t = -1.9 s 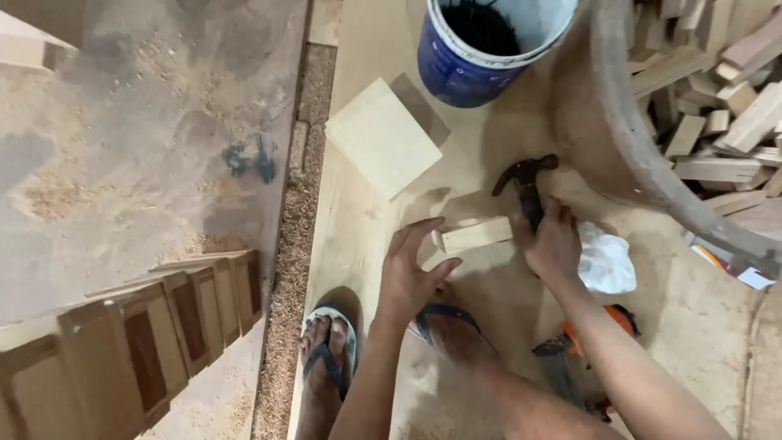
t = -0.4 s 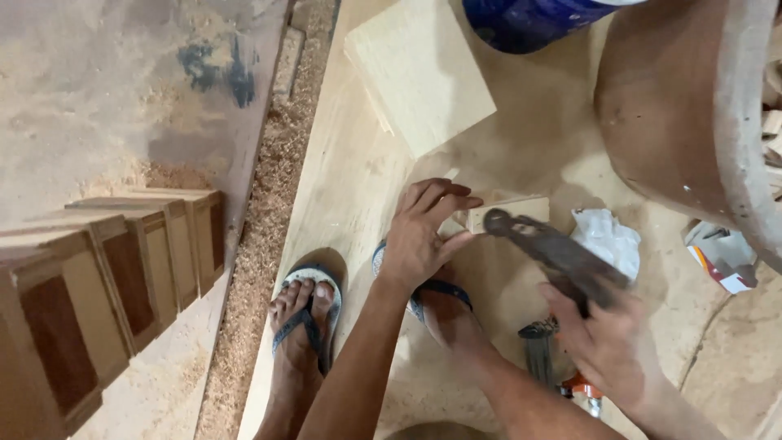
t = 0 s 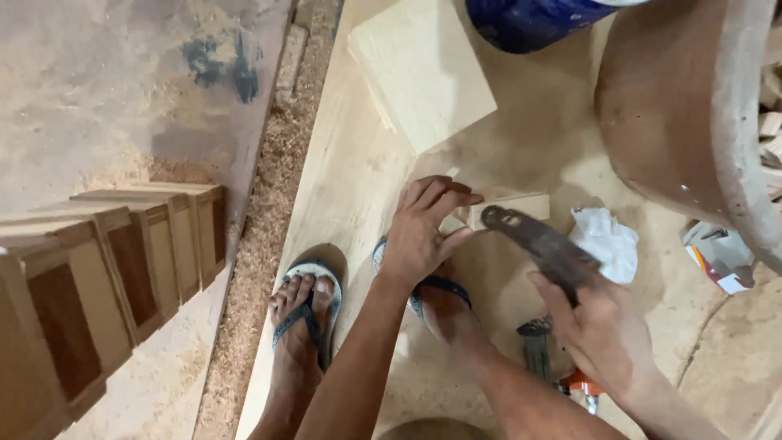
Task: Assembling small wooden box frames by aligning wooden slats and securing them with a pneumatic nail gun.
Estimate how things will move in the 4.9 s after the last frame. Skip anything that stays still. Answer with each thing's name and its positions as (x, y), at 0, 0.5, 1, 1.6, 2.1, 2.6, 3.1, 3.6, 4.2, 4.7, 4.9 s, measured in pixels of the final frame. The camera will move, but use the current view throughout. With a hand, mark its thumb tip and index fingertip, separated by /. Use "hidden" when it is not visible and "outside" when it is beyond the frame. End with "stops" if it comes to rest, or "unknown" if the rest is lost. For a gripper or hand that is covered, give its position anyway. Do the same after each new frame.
claw hammer: (556, 259) (592, 262) (616, 286) (584, 179) (563, 155) stops
small wooden box frame: (503, 211) (490, 215) (502, 213) (497, 185) (515, 229) (546, 251) (546, 259) (544, 260) (516, 218) stops
left hand: (474, 233)/(478, 198) (472, 232)/(477, 200) (477, 231)/(478, 198) (478, 207)/(456, 188) (543, 283)/(524, 256) (545, 263)/(542, 227) (540, 270)/(541, 240) (542, 270)/(541, 240) (511, 227)/(513, 191) (510, 230)/(512, 201) (508, 227)/(508, 203)
right hand: (540, 280)/(557, 285) (567, 276)/(576, 251) (578, 307)/(580, 285) (577, 201)/(598, 172) (519, 242)/(525, 210) (560, 275)/(554, 234) (557, 281)/(557, 241) (555, 284)/(553, 241) (522, 230)/(524, 204) (528, 236)/(521, 203) (533, 232)/(527, 202)

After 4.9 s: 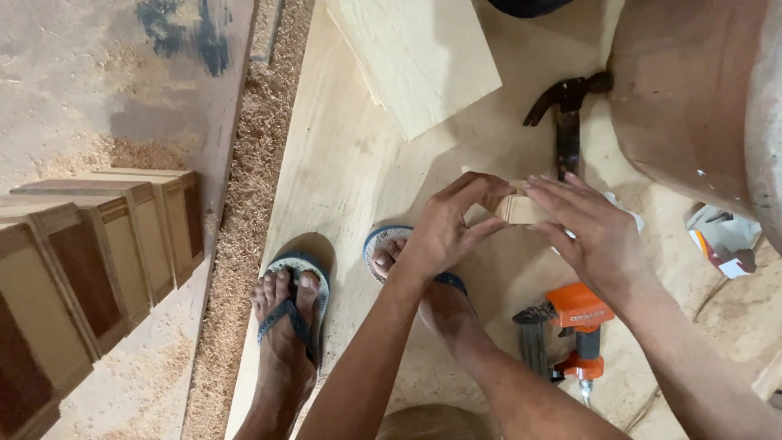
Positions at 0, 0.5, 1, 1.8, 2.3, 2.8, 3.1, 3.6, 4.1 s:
small wooden box frame: (518, 208) (516, 208) (519, 207) (544, 206) (546, 206) (535, 206) (529, 202) (530, 205) (535, 207)
orange pneumatic nail gun: (571, 328) (571, 328) (571, 328) (571, 328) (582, 341) (643, 293) (610, 275) (608, 282) (654, 308)
right hand: (535, 222)/(530, 189) (534, 227)/(527, 192) (535, 223)/(529, 189) (611, 265)/(643, 227) (583, 350)/(596, 335) (610, 305)/(640, 303) (599, 293)/(635, 319) (596, 290)/(632, 267) (631, 299)/(639, 285)

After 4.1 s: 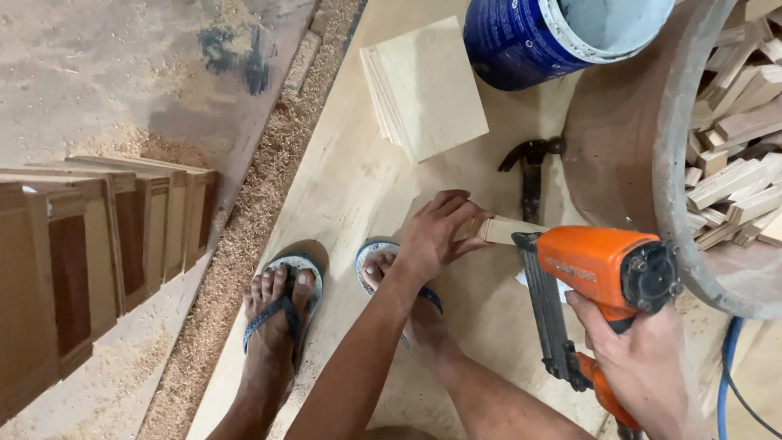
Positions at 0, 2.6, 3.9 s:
small wooden box frame: (507, 231) (524, 242) (515, 233)
orange pneumatic nail gun: (593, 287) outside (590, 301)
left hand: (491, 243)/(486, 215) outside/(255, 363) (490, 243)/(491, 217)
right hand: (578, 294)/(584, 286) outside (588, 315)/(580, 333)

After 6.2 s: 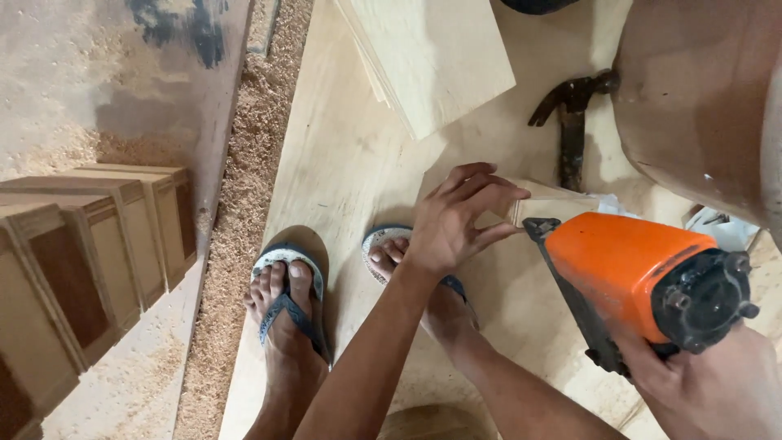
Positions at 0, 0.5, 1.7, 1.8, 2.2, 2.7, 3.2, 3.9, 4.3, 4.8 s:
claw hammer: (572, 130) (572, 130) (572, 130) (572, 130) (572, 130) (570, 125) (607, 207) (553, 213) (559, 208) (626, 253)
small wooden box frame: (550, 207) (530, 210) (554, 219) (540, 225) (518, 237) (481, 151) (492, 175) (488, 170) (484, 176) (500, 172)
orange pneumatic nail gun: hidden (637, 270) (620, 346) (616, 348) (636, 336) stops
left hand: (526, 225)/(520, 194) (515, 229)/(514, 193) (531, 235)/(521, 206) (529, 227)/(506, 201) (506, 197)/(491, 198) (488, 216)/(443, 141) (464, 237)/(457, 157) (471, 232)/(451, 155) (480, 226)/(439, 156) (473, 236)/(449, 152)

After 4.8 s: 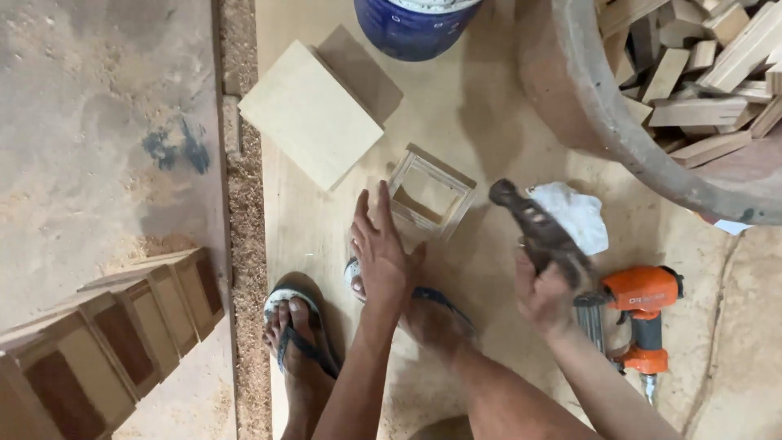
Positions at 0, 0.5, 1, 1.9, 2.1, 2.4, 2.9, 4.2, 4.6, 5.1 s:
claw hammer: (544, 238) (593, 259) (616, 300) (496, 177) (482, 148) stops
small wooden box frame: (429, 193) (440, 199) (440, 217) (432, 231) (427, 226) (431, 201) (401, 255) (404, 289) (395, 276) (392, 262)
white plastic glue bag: (574, 218) (574, 218) (574, 218) (574, 218) (574, 218) (554, 217) (566, 273) (502, 264) (491, 290) (496, 294)
left hand: (424, 252)/(379, 189) (420, 227)/(422, 166) (449, 246)/(413, 180) (455, 261)/(409, 191) (451, 256)/(396, 198) (431, 249)/(398, 179) (380, 256)/(365, 179) (351, 284)/(403, 202) (355, 285)/(380, 219) (357, 293)/(353, 219)
right hand: (521, 241)/(527, 249) (560, 274)/(551, 275) (561, 290)/(548, 296) (498, 200)/(510, 170) (527, 198)/(559, 164) (533, 214)/(580, 192) (556, 263)/(547, 229) (504, 270)/(522, 257) (506, 299)/(513, 279) (503, 299)/(516, 284)

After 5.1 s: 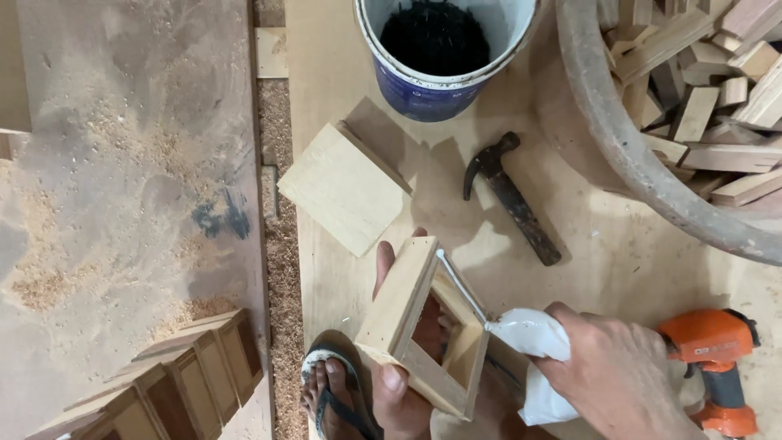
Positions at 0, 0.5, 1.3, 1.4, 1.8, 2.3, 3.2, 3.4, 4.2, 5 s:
small wooden box frame: (425, 330) (431, 284) (443, 299) (452, 295) (446, 330) (416, 301) (453, 264) stops
white plastic glue bag: (538, 352) (552, 361) (545, 344) (519, 345) (576, 278) (530, 381) (621, 245) stops
thin rectangular plywood panel: (342, 189) (342, 189) (342, 189) (342, 189) (342, 189) (342, 189) (342, 189) (352, 195) (474, 332) (443, 275)
left hand: (392, 366)/(383, 284) (420, 336)/(362, 240) (435, 346)/(395, 243) (446, 349)/(413, 248) (394, 344)/(418, 255) (396, 335)/(359, 260) (340, 280)/(315, 249) (309, 282)/(299, 250) (418, 326)/(423, 292) (414, 283)/(404, 269)
right hand: (546, 356)/(559, 338) (563, 385)/(574, 353) (563, 357)/(568, 320) (553, 350)/(553, 323) (564, 274)/(589, 281) (550, 400)/(554, 362) (393, 262)/(423, 177) (333, 254)/(356, 152) (495, 373)/(465, 308) (484, 293)/(487, 281)

